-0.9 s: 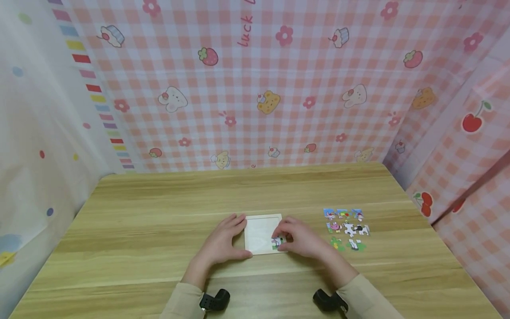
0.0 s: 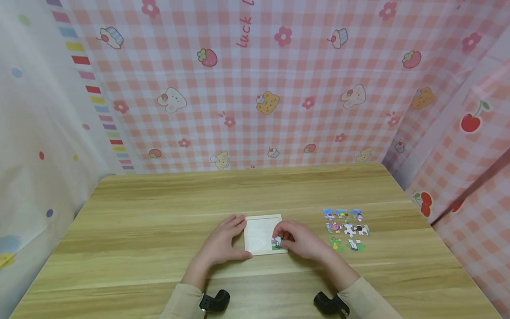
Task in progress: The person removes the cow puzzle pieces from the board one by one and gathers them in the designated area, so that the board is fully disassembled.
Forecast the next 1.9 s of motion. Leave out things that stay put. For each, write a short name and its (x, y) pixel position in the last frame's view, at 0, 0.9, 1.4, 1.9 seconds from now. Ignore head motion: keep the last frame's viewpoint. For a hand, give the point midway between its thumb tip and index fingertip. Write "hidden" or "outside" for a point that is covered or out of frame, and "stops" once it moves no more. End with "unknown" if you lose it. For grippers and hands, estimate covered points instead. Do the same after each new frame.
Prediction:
white and green puzzle piece: (277, 243) (312, 236) (348, 238) hidden
right hand: (275, 237) (308, 228) (340, 227) unknown

